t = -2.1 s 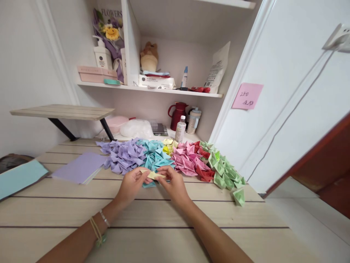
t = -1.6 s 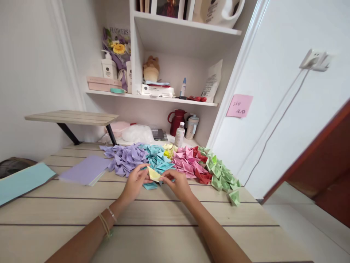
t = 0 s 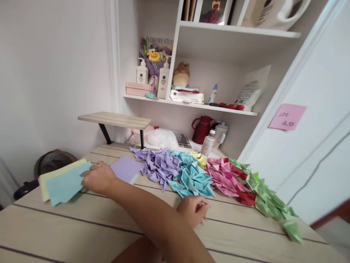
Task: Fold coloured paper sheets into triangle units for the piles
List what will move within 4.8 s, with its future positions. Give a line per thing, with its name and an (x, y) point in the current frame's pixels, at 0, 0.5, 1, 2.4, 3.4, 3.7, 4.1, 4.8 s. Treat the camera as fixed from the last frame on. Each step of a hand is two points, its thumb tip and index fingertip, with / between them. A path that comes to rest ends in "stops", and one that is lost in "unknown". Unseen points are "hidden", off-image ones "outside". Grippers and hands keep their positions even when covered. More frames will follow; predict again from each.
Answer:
light blue paper sheet: (68, 187) (186, 185) (207, 185) (201, 181) (209, 187) (207, 184) (208, 189) (212, 198)
left hand: (208, 207)/(211, 211) (187, 177)/(184, 169) (200, 193)/(196, 188) (201, 190)/(187, 171) (203, 195)/(198, 184) (204, 193)/(196, 184) (200, 188)/(196, 188) (203, 193)/(200, 192)
right hand: (83, 184)/(88, 187) (205, 186)/(199, 179) (222, 196)/(217, 185) (214, 195)/(213, 181) (217, 193)/(215, 195) (220, 192)/(217, 182) (218, 196)/(215, 193) (215, 200)/(210, 188)

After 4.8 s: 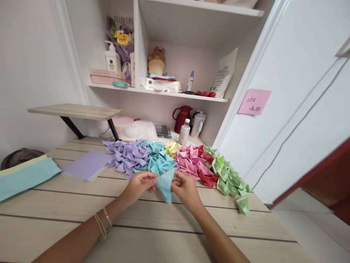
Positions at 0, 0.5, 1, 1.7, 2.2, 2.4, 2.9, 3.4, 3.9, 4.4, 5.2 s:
light blue paper sheet: (165, 183) (162, 191) (160, 200) (161, 188) (163, 182) (161, 179) (158, 179) (157, 177) (161, 182) (159, 181) (160, 178)
left hand: (157, 180)/(158, 179) (156, 176)/(159, 177) (159, 186)/(160, 181) (156, 179)/(157, 178) (157, 181)/(157, 176) (158, 187)/(157, 174) (157, 180)/(158, 175) (157, 181)/(156, 174) (159, 183)/(160, 171) (156, 183)/(156, 178) (158, 183)/(158, 175)
right hand: (168, 185)/(166, 174) (168, 187)/(163, 183) (164, 191)/(161, 188) (168, 183)/(167, 182) (169, 179)/(168, 177) (166, 183)/(165, 175) (161, 188)/(160, 179) (162, 185)/(163, 177) (168, 182)/(163, 177) (166, 184)/(165, 181) (163, 186)/(162, 176)

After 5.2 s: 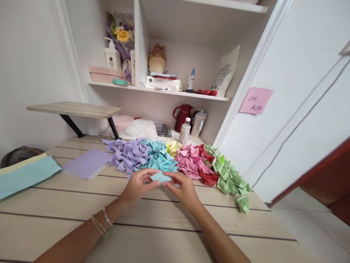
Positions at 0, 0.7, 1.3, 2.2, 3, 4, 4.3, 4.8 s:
left hand: (159, 182)/(159, 173) (158, 182)/(159, 176) (159, 183)/(161, 175) (158, 179)/(156, 176) (159, 185)/(162, 180) (158, 180)/(159, 174) (159, 183)/(158, 177) (160, 185)/(158, 179)
right hand: (164, 185)/(163, 175) (165, 185)/(160, 175) (168, 182)/(162, 175) (167, 179)/(167, 177) (165, 183)/(163, 183) (166, 181)/(164, 176) (167, 184)/(163, 180) (166, 187)/(163, 181)

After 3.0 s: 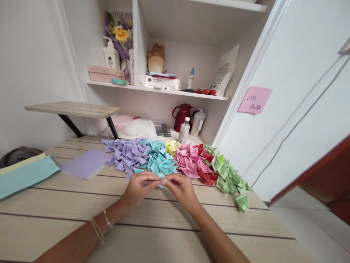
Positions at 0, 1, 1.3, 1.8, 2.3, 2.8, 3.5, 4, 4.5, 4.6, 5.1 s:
light blue paper sheet: (161, 182) (160, 180) (159, 177) (161, 181) (159, 186) (159, 180) (159, 174) (163, 171) hidden hidden hidden
left hand: (158, 185)/(161, 180) (157, 180)/(158, 174) (158, 183)/(157, 176) (159, 184)/(157, 179) (159, 182)/(161, 185) (155, 174)/(153, 176) (156, 175)/(154, 168) (153, 175)/(146, 160) (158, 179)/(157, 174) (157, 179)/(156, 174) (156, 178)/(158, 177)
right hand: (164, 182)/(162, 182) (165, 181)/(163, 176) (166, 183)/(162, 179) (165, 186)/(162, 180) (165, 184)/(162, 184) (163, 182)/(162, 184) (166, 181)/(167, 176) (174, 170)/(172, 167) (94, 169)/(90, 165) (63, 178)/(59, 176) (33, 173)/(38, 176)

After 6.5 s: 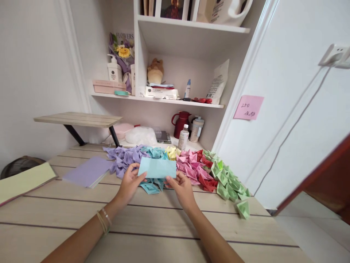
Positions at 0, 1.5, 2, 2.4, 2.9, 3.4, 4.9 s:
light blue paper sheet: (157, 169) (156, 172) (159, 174) (161, 180) (159, 173) (160, 177) (164, 188)
left hand: (148, 173)/(142, 168) (156, 186)/(154, 182) (155, 180)/(156, 185) (154, 183)/(156, 172) (154, 181)/(148, 165) (155, 180)/(156, 180) (156, 184)/(156, 183)
right hand: (168, 178)/(169, 177) (164, 184)/(166, 185) (163, 184)/(163, 182) (165, 190)/(162, 173) (167, 181)/(170, 169) (166, 181)/(164, 182) (164, 186)/(167, 181)

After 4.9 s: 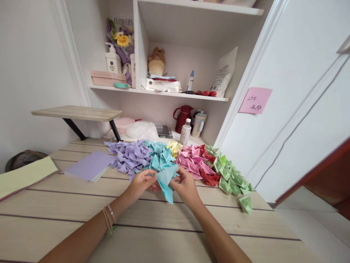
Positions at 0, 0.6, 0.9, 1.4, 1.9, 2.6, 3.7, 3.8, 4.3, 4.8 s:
light blue paper sheet: (166, 182) (165, 192) (165, 194) (164, 181) (164, 183) (162, 182) (160, 178) (160, 179) (160, 177) (157, 180)
left hand: (159, 178)/(159, 177) (160, 181)/(165, 184) (159, 180)/(162, 184) (160, 181)/(159, 179) (158, 181)/(159, 177) (158, 179)/(160, 175) (159, 184)/(159, 174) (158, 180)/(158, 172) stops
right hand: (167, 180)/(170, 176) (169, 187)/(162, 180) (168, 186)/(160, 182) (169, 183)/(167, 176) (170, 176)/(171, 177) (167, 182)/(169, 177) (167, 182)/(165, 169) (169, 180)/(166, 171) (172, 176)/(168, 163) (171, 182)/(165, 175)

